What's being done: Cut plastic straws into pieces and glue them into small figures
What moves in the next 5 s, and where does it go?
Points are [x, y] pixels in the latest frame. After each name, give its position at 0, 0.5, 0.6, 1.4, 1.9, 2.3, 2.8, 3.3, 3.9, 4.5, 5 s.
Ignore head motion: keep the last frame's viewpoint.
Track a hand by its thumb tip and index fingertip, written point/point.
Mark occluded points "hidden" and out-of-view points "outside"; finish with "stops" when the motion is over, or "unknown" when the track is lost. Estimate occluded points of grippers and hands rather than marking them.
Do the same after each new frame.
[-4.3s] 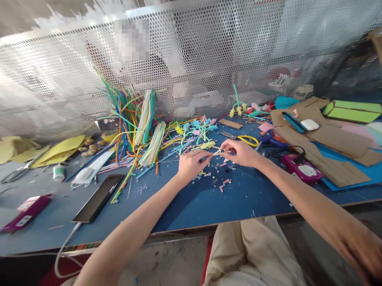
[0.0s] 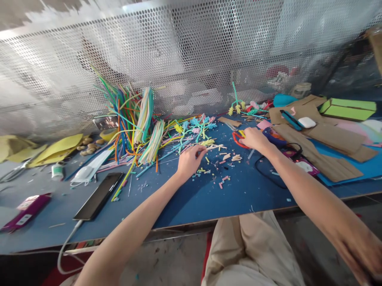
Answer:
scissors with red and yellow handles: [239, 137] [227, 143] [226, 144] [220, 149] [220, 151] [221, 150] [221, 151] [242, 140] [250, 140] stops
thin pale pink straw length: [209, 149] [196, 142] [196, 141] [195, 141] [198, 143] [199, 143] [200, 143] [204, 144] [212, 147] [209, 148] [207, 147]
left hand: [206, 152]/[206, 151] [195, 145]/[195, 143] [193, 144]/[193, 142] [192, 144]/[192, 142] [195, 146]/[196, 146] [196, 147]/[197, 146] [197, 147]/[197, 146] [200, 148]/[200, 146] [206, 152]/[206, 150] [203, 151]/[204, 151] [202, 150]/[203, 150]
right hand: [241, 141]/[245, 140] [221, 149]/[230, 143] [220, 152]/[228, 145] [214, 157]/[226, 152] [215, 156]/[229, 155] [215, 156]/[229, 155] [217, 155]/[232, 157] [241, 142]/[249, 139] [218, 146]/[215, 148] [227, 139]/[225, 141] [228, 147]/[228, 149]

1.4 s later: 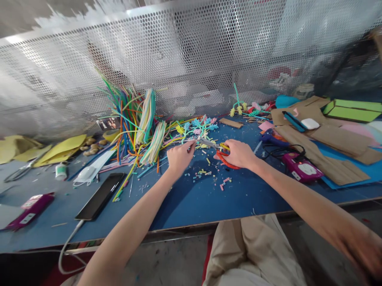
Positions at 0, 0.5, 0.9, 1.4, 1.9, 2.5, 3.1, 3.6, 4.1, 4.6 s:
scissors with red and yellow handles: [221, 150] [222, 151] [222, 151] [222, 152] [244, 141] [252, 141] stops
thin pale pink straw length: [196, 141] [199, 144] [200, 144] [201, 144] [205, 145] [214, 148] [210, 148] stops
left hand: [194, 145]/[193, 142] [196, 147]/[197, 146] [197, 148]/[198, 147] [198, 147]/[198, 147] [201, 149]/[202, 147] [207, 153]/[208, 151] [205, 152]/[205, 151] stops
right hand: [215, 157]/[228, 153] [216, 157]/[230, 156] [217, 157]/[230, 156] [218, 156]/[233, 158] [243, 143]/[251, 139] [220, 147]/[216, 149] [228, 140]/[226, 142] [230, 148]/[230, 149] [229, 153]/[231, 155] [232, 144]/[230, 145]

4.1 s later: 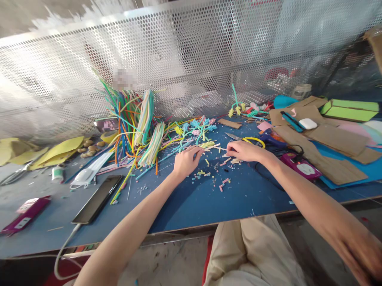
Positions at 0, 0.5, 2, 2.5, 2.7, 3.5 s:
thin pale pink straw length: [207, 149] [208, 150] [215, 154] stops
left hand: [201, 151]/[203, 151] [203, 152]/[204, 152] [209, 156]/[211, 154] [211, 157]/[211, 155] stops
right hand: [228, 154]/[231, 155] [231, 145]/[229, 145] [217, 154]/[216, 154] [216, 155]/[215, 155] [216, 156]/[215, 156] [216, 158]/[215, 158]

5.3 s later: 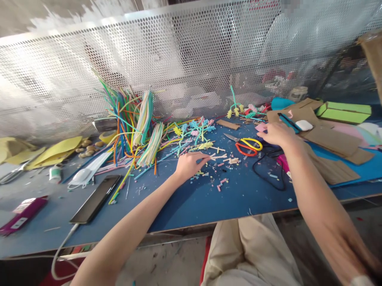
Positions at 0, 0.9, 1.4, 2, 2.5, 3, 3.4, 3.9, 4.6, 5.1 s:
blue hot glue gun: [269, 143] [265, 138] [295, 73] [241, 118] [226, 143] [223, 152] [227, 146] [227, 149] stops
right hand: [259, 134]/[262, 129] [267, 141]/[272, 141] [285, 88]/[298, 79] [239, 122]/[237, 126] [222, 148]/[227, 147] [221, 157]/[224, 154] [224, 152]/[229, 152] [223, 154]/[237, 156] stops

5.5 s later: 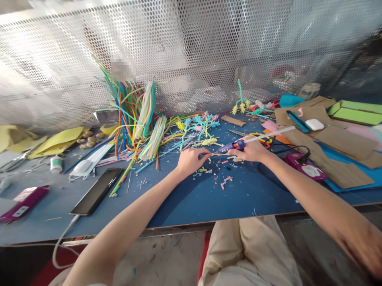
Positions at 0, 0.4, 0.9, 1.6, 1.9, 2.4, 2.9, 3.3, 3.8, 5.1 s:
blue hot glue gun: [235, 146] [243, 134] [256, 135] [272, 138] stops
thin pale pink straw length: [219, 154] [214, 148] [211, 146] [212, 145] [216, 148] [217, 153] stops
short pink straw piece: hidden hidden hidden [221, 148] [226, 136] [218, 154] [217, 156] hidden hidden hidden
left hand: [210, 155]/[209, 155] [205, 151]/[206, 152] [203, 148]/[205, 149] [203, 147]/[205, 147] [205, 149]/[207, 150] [209, 155]/[211, 154] [210, 155]/[211, 154] [210, 154]/[210, 152] [211, 156]/[212, 151] [210, 156]/[212, 154]
right hand: [228, 152]/[242, 154] [234, 138]/[246, 140] [247, 133]/[244, 133] [221, 149]/[222, 152] [230, 139]/[229, 139] [222, 154]/[223, 155] [221, 155]/[222, 156] [221, 155]/[217, 148] [220, 155]/[216, 151] [219, 155]/[217, 156]

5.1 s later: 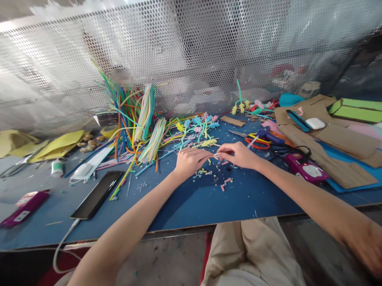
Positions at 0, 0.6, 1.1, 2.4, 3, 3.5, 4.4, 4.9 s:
right hand: [219, 156]/[217, 157] [221, 158]/[213, 153] [222, 157]/[212, 155] [223, 151]/[225, 151] stops

